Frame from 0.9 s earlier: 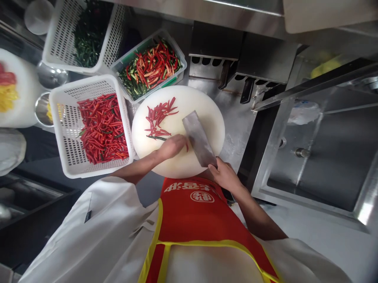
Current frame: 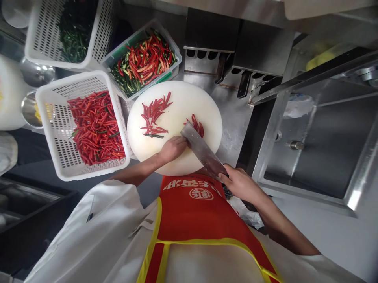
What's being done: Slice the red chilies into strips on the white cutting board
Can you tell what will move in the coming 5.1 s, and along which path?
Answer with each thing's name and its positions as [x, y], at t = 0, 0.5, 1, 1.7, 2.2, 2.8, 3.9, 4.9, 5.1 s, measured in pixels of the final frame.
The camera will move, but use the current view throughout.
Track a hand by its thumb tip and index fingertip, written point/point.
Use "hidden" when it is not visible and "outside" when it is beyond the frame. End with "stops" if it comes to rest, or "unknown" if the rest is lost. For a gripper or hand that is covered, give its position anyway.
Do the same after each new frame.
steel cleaver: [203, 151] [193, 140] [189, 134] [195, 153] [202, 144] [204, 150] [201, 160] [202, 152] [189, 134]
red chili: hidden hidden hidden [168, 96] [188, 143] [189, 143] hidden hidden hidden
long red chili: hidden hidden hidden hidden [168, 99] [168, 99] [170, 97] [186, 142] [185, 143]
left hand: [186, 146]/[188, 147] [180, 140]/[182, 140] [180, 138]/[181, 139] [169, 107]/[170, 106] [182, 143]/[186, 143] [188, 146]/[190, 144] [169, 97]/[169, 97] [184, 144]/[187, 144] [184, 145]/[186, 145]
right hand: [220, 174]/[223, 177] [209, 162]/[210, 163] [205, 158]/[206, 157] [213, 174]/[215, 176] [215, 173]/[212, 170] [222, 176]/[226, 180] [221, 183]/[225, 188] [213, 174]/[216, 178] [204, 160]/[205, 162]

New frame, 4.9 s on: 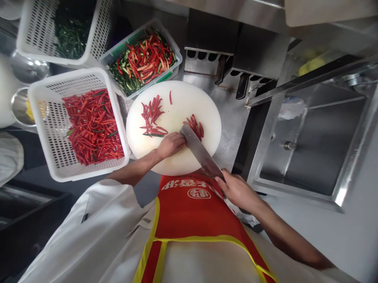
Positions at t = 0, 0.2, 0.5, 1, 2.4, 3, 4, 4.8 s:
steel cleaver: [201, 152] [188, 133] [199, 149] [203, 148] [196, 154] [200, 151] [196, 158] [193, 147]
small red chili: [171, 97] [171, 97] [169, 96] [185, 139] hidden hidden hidden hidden
red chili: hidden hidden hidden hidden [163, 130] [186, 147] hidden hidden
left hand: [183, 143]/[186, 143] [183, 144]/[185, 144] [172, 107]/[173, 106] [183, 139]/[185, 139] [164, 120]/[165, 122] [183, 147]/[186, 147] [161, 128]/[162, 129] [184, 152]/[185, 151]
right hand: [212, 173]/[214, 176] [203, 159]/[204, 161] [215, 175]/[218, 180] [215, 173]/[218, 178] [214, 178]/[218, 182] [215, 176]/[218, 180] [215, 182]/[219, 188] [208, 173]/[209, 175]

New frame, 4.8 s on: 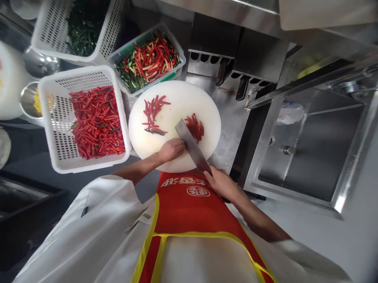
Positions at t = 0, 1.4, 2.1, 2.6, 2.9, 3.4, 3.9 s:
steel cleaver: [193, 146] [202, 149] [206, 150] [206, 147] [199, 151] [200, 149] [194, 144]
green chili: [155, 132] [172, 140] [178, 149] [179, 138] [165, 130] [188, 147] hidden
left hand: [184, 150]/[185, 150] [171, 141]/[173, 139] [174, 149]/[180, 148] [175, 139]/[179, 137] [165, 132]/[166, 130] [186, 148]/[188, 147] [186, 148]/[188, 147]
right hand: [207, 171]/[208, 174] [215, 175]/[221, 182] [217, 179]/[220, 185] [216, 174]/[219, 179] [212, 176]/[215, 182] [213, 175]/[216, 179] [207, 169]/[208, 172]

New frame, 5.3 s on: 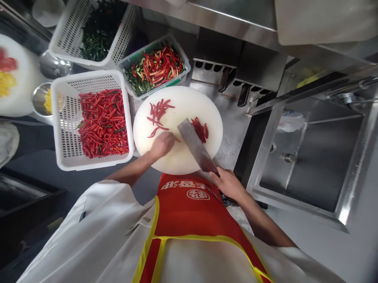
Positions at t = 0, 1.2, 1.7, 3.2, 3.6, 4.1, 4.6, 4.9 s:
steel cleaver: [197, 146] [190, 145] [186, 141] [195, 153] [186, 139] [189, 157] [195, 151] [197, 152]
red chili: [176, 139] [181, 146] [179, 144] hidden hidden hidden hidden hidden
red chili: hidden hidden hidden hidden hidden [150, 121] [182, 149] [184, 148]
left hand: [173, 140]/[176, 139] [180, 149]/[182, 149] [178, 147]/[181, 147] [180, 148]/[183, 148] [180, 148]/[182, 148] [149, 122]/[153, 119] [179, 147]/[183, 145] [181, 146]/[183, 146]
right hand: [209, 171]/[212, 177] [203, 169]/[204, 171] [202, 168]/[204, 170] [213, 177]/[215, 182] [199, 163]/[200, 165] [207, 179]/[212, 185] [209, 175]/[212, 181] [210, 177]/[214, 183]

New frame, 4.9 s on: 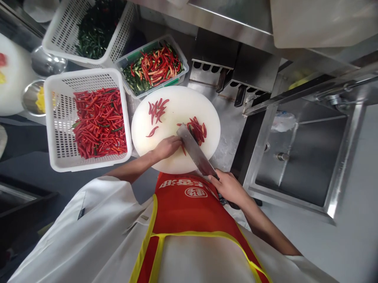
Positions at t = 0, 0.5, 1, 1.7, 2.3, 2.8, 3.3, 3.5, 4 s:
steel cleaver: [196, 151] [186, 138] [191, 156] [198, 154] [190, 154] [193, 149] [194, 154] [185, 140] [192, 152]
curved red chili: hidden hidden hidden hidden hidden [154, 136] [154, 136] [154, 136] [169, 146]
left hand: [180, 145]/[183, 145] [179, 146]/[181, 146] [164, 103]/[165, 104] [179, 146]/[182, 145] [157, 132]/[158, 130] [173, 142]/[175, 143] [180, 151]/[181, 151] [178, 151]/[180, 151] [167, 147]/[169, 147]
right hand: [210, 175]/[214, 182] [199, 161]/[199, 165] [207, 178]/[210, 185] [214, 177]/[217, 184] [209, 177]/[214, 183] [207, 172]/[212, 178] [208, 173]/[209, 178] [199, 164]/[201, 168] [206, 174]/[212, 182]

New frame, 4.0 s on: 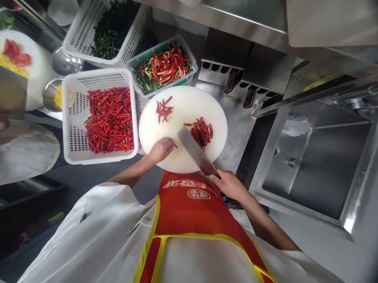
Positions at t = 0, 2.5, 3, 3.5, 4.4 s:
steel cleaver: [197, 152] hidden hidden hidden [184, 157]
curved red chili: [174, 145] hidden hidden [166, 146] [171, 147]

